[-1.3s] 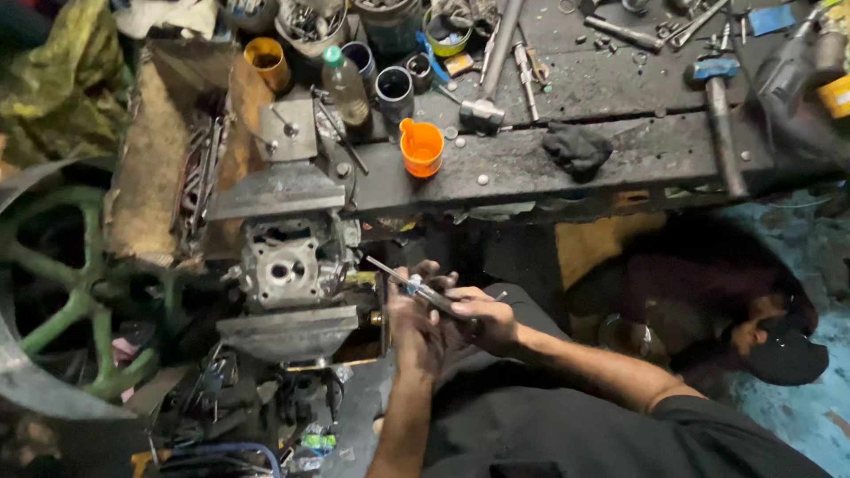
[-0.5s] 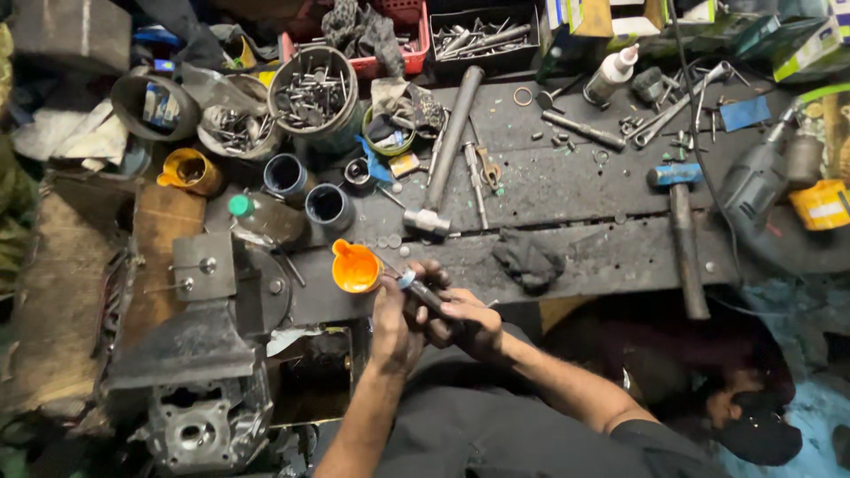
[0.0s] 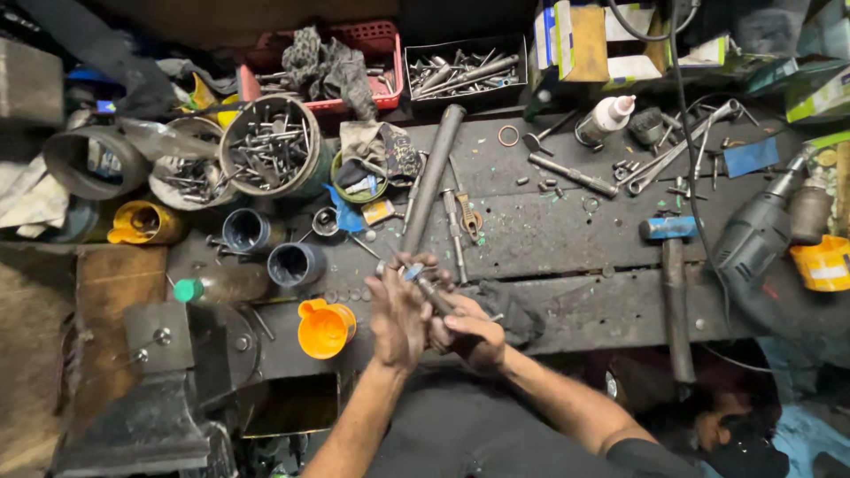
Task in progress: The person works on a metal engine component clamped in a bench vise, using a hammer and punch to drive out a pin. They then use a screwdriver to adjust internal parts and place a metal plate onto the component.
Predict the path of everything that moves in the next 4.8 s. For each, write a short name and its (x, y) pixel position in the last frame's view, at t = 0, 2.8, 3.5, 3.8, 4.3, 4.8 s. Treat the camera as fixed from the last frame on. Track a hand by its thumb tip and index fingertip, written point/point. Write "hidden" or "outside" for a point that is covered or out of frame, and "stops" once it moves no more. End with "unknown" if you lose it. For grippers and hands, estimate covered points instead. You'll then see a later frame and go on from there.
steel T-handle valve seat tool with pilot rod: (433, 293) (367, 458) outside outside outside outside
left hand: (372, 286)/(412, 256) (382, 458)/(370, 432) outside outside outside outside
right hand: (454, 320)/(428, 316) (413, 233)/(391, 219) outside outside outside outside

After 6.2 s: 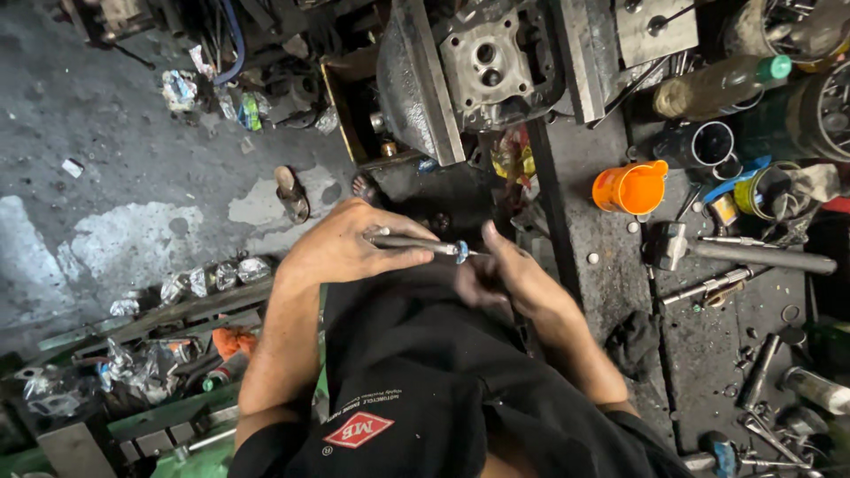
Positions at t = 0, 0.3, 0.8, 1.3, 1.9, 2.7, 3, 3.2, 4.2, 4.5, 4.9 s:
steel T-handle valve seat tool with pilot rod: (422, 244) (409, 242) (352, 183) (340, 146) (345, 138) (310, 134) (304, 104) (301, 90) (397, 129) (541, 256) (655, 338)
small blue cutter head: (461, 251) (451, 251) (366, 198) (366, 158) (371, 159) (339, 158) (329, 134) (323, 129) (438, 164) (549, 281) (621, 338)
left hand: (426, 261)/(436, 241) (404, 259)/(415, 243) (343, 196)/(376, 200) (338, 154)/(369, 157) (345, 155)/(366, 144) (293, 138)/(323, 120) (292, 111)/(322, 96) (286, 95)/(314, 82) (395, 109)/(412, 103) (550, 230)/(553, 224) (667, 326)/(664, 315)
right hand: (491, 222)/(468, 286) (508, 235)/(449, 243) (382, 229)/(387, 210) (369, 178)/(384, 145) (370, 171)/(391, 144) (343, 165)/(346, 182) (316, 145)/(343, 135) (310, 155)/(335, 131) (465, 199)/(495, 165) (540, 298)/(565, 272) (574, 345)/(603, 313)

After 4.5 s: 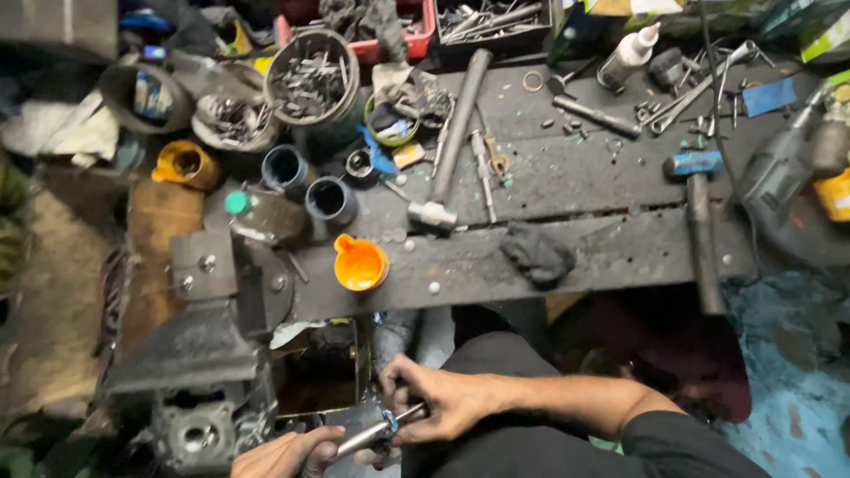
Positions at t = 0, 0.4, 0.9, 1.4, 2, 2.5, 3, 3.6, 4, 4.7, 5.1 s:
steel T-handle valve seat tool with pilot rod: (361, 438) (437, 339) (467, 263) (505, 185) (502, 195) (513, 182) (511, 191) (515, 216) (502, 214) (452, 233) (362, 323)
small blue cutter head: (390, 421) (459, 334) (489, 258) (524, 188) (540, 174) outside hidden hidden hidden hidden hidden
small blue cutter head: hidden hidden outside outside outside outside outside outside outside (462, 1) (376, 218)
left hand: (332, 439)/(331, 429) (420, 334)/(413, 331) (447, 260)/(445, 255) (487, 193)/(488, 177) (478, 199)/(469, 195) (511, 183)/(491, 185) (514, 187)/(495, 193) (526, 214)/(515, 209) (514, 208)/(505, 208) (434, 254)/(435, 222) (374, 324)/(339, 321)
right hand: (402, 439)/(388, 395) (477, 363)/(446, 327) (502, 272)/(476, 242) (532, 209)/(525, 189) (530, 183)/(524, 194) outside outside outside (475, 16)/(483, 12) (479, 3)/(478, 4) (393, 228)/(371, 208)

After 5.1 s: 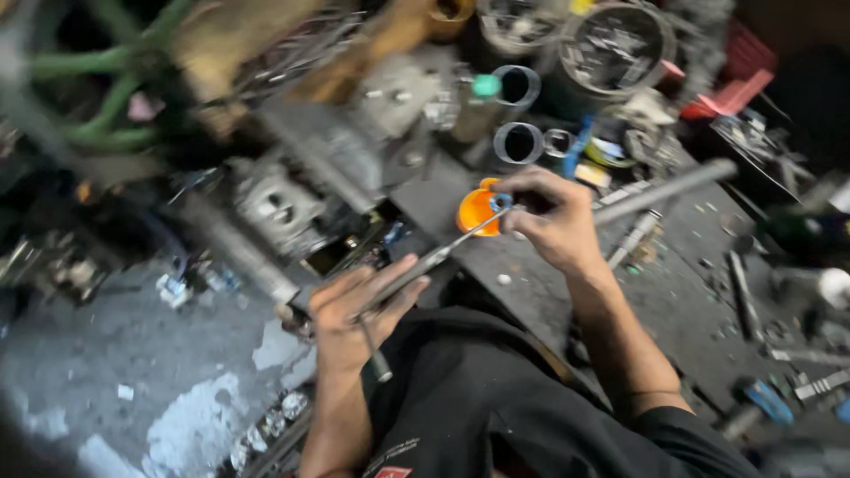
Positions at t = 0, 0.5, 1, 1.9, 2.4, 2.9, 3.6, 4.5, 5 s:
steel T-handle valve seat tool with pilot rod: (414, 271) (167, 366) (99, 381) (230, 378) (347, 393) (341, 392) (151, 350) (177, 333) (212, 323)
small blue cutter head: (501, 203) (224, 324) (137, 356) (291, 348) (383, 377) (381, 382) (150, 346) (178, 326) (218, 301)
left hand: (419, 280)/(404, 252) (194, 372)/(156, 347) (115, 387)/(101, 363) (238, 391)/(237, 365) (353, 408)/(346, 382) (350, 403)/(347, 377) (158, 355)/(151, 337) (178, 342)/(171, 322) (209, 326)/(214, 310)
right hand: (499, 223)/(502, 190) (275, 316)/(229, 307) (199, 352)/(153, 358) (341, 299)/(351, 305) (419, 316)/(454, 388) (419, 327)/(448, 405) (176, 321)/(202, 382) (222, 304)/(226, 340) (255, 331)/(259, 312)

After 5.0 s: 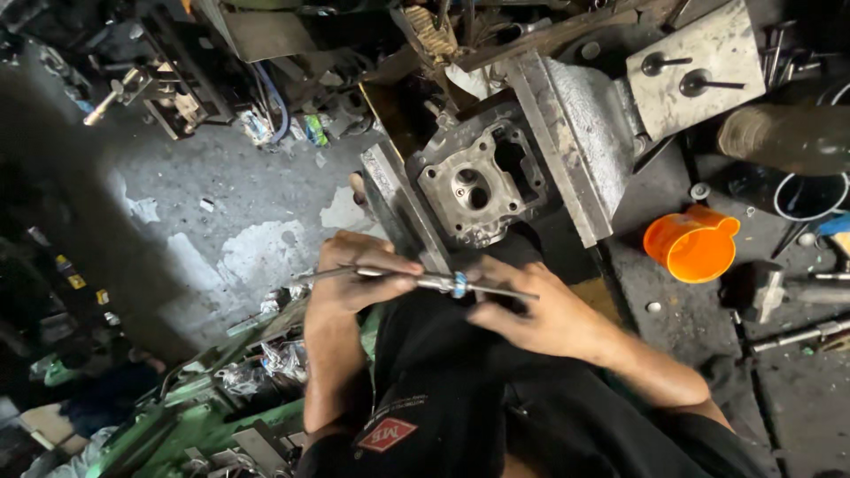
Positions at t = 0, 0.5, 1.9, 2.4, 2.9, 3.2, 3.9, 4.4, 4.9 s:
steel T-handle valve seat tool with pilot rod: (420, 279) (523, 254) (499, 214) (488, 206) (477, 184) (493, 190) (472, 192) (427, 202) (470, 207)
small blue cutter head: (460, 284) (546, 189) (488, 185) (481, 184) (462, 160) (476, 154) (455, 152) (412, 166) (465, 173)
left hand: (419, 284)/(425, 263) (484, 327)/(493, 282) (385, 112)/(385, 100) (382, 110)/(380, 98) (394, 115)/(395, 103) (392, 114)/(391, 102) (379, 112)/(376, 101) (357, 211)/(368, 192) (359, 246)/(364, 188)
right hand: (468, 318)/(465, 285) (483, 308)/(514, 207) (486, 247)/(497, 198) (477, 252)/(491, 196) (488, 225)/(454, 185) (493, 215)/(485, 196) (482, 163)/(467, 160) (543, 234)/(586, 201) (463, 243)/(445, 172)

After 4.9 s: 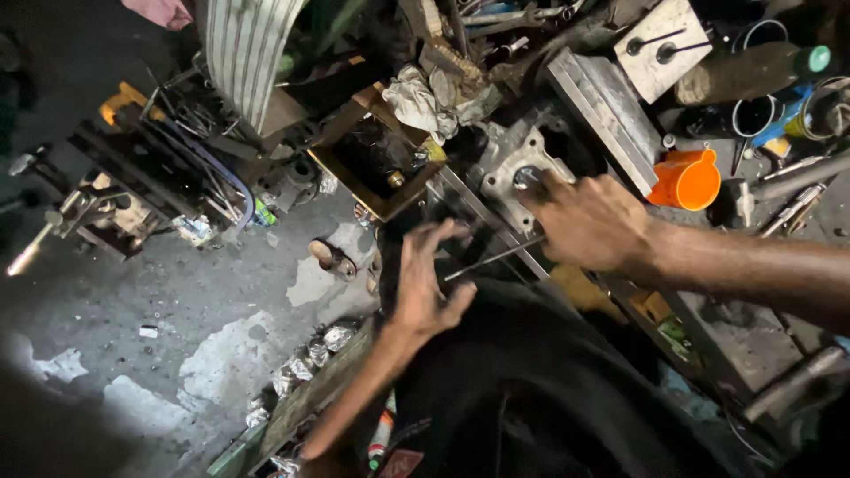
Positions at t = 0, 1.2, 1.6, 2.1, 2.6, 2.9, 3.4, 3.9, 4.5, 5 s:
steel T-handle valve seat tool with pilot rod: (542, 206) (542, 203) (552, 221) (552, 199) (552, 199) (552, 199) (552, 199) (552, 199) (559, 197) (542, 213)
small blue cutter head: (525, 178) (517, 176) (534, 193) (538, 181) (543, 166) (543, 166) (543, 166) (543, 166) (538, 173) (529, 185)
left hand: (474, 278)/(451, 223) (489, 296)/(479, 294) (514, 263)/(474, 175) (617, 137)/(608, 87) (489, 243)/(492, 234) (495, 249)/(500, 240) (491, 248)/(496, 241) (525, 241)/(533, 229) (542, 236)/(523, 231) (499, 295)/(475, 241)
right hand: (558, 237)/(508, 183) (565, 239)/(534, 195) (563, 255)/(545, 227) (621, 244)/(597, 229) (626, 183)/(648, 170) (614, 180)/(637, 151) (731, 148)/(732, 153) (766, 155)/(770, 146) (657, 209)/(690, 172) (564, 238)/(536, 198)

